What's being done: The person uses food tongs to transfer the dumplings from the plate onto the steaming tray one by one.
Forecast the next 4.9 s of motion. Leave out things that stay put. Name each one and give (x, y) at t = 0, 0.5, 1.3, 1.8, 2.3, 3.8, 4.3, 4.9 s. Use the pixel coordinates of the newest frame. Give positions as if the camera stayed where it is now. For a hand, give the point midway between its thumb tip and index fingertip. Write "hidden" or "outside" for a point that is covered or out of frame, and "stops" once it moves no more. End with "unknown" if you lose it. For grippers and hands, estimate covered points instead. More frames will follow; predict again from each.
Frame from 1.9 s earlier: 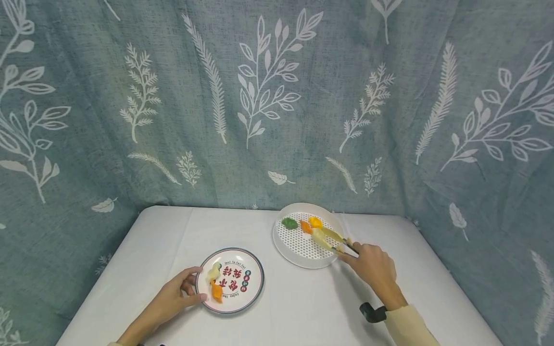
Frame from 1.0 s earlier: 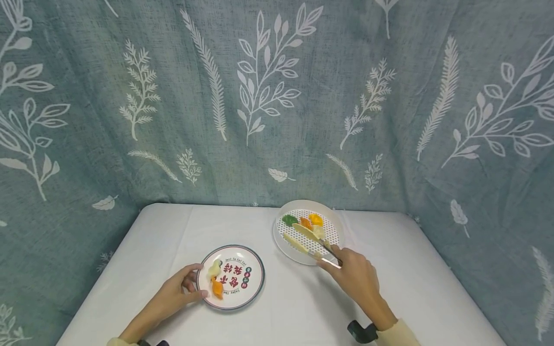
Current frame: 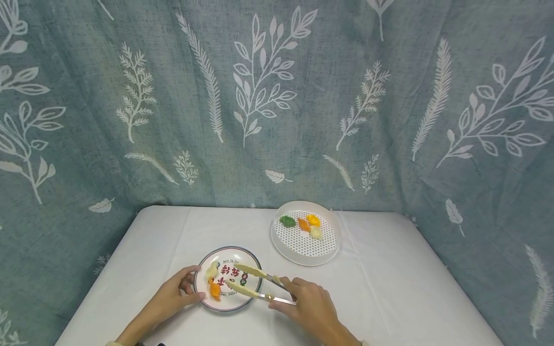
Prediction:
yellow-tipped metal food tongs: (263, 286) (253, 297) (258, 293) (254, 294) (248, 294) (297, 262) (315, 251) (322, 247)
orange dumpling: (215, 289) (215, 289) (217, 287) (218, 286) (218, 285) (270, 245) (292, 235) (302, 232)
right hand: (281, 288) (270, 298) (275, 293) (271, 293) (265, 293) (312, 265) (330, 257) (336, 250)

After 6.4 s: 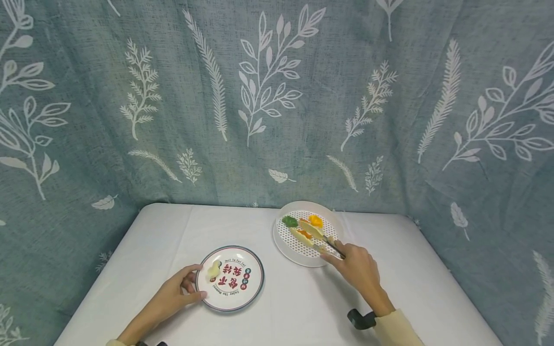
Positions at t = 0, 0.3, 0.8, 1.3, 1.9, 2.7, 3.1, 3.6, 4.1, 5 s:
yellow-tipped metal food tongs: (319, 241) (310, 245) (292, 256) (262, 275) (245, 285) (241, 282) (240, 281) (252, 278) (274, 266) (312, 249)
pale white dumpling: (214, 270) (214, 270) (214, 270) (214, 270) (214, 270) (214, 270) (214, 269) (226, 265) (248, 250) (289, 232)
right hand: (333, 246) (323, 249) (306, 259) (278, 277) (263, 285) (258, 283) (257, 283) (268, 279) (290, 268) (324, 253)

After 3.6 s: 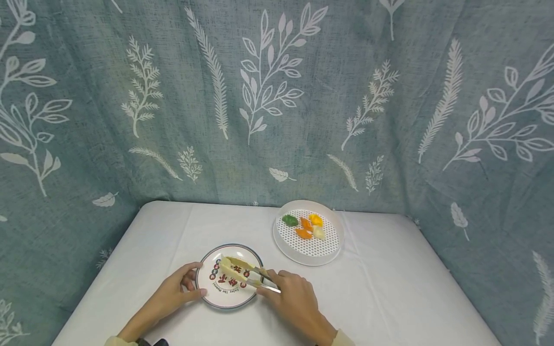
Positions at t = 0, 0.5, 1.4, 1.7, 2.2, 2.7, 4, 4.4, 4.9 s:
yellow-tipped metal food tongs: (252, 276) (274, 264) (312, 248) (311, 246) (309, 245) (309, 244) (292, 260) (280, 278) (278, 287)
pale white dumpling: (226, 263) (248, 248) (289, 231) stops
right hand: (268, 277) (290, 267) (324, 252) (324, 251) (321, 250) (323, 247) (306, 263) (296, 280) (294, 287)

